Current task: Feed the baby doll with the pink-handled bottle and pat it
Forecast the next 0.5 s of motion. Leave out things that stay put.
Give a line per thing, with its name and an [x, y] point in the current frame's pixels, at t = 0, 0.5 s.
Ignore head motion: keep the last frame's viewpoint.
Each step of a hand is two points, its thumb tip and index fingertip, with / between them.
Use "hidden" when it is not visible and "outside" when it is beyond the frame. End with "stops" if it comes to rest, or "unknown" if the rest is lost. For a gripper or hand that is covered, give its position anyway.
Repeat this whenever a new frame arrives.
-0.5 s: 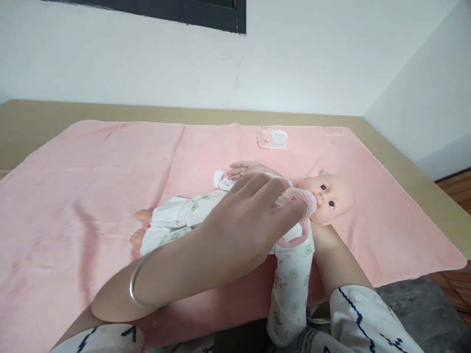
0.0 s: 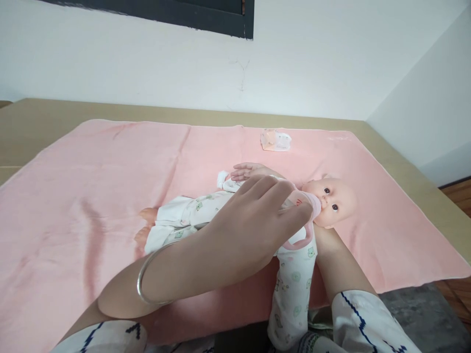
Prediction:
right hand: [309, 193]/[305, 191] [323, 192]/[321, 185]

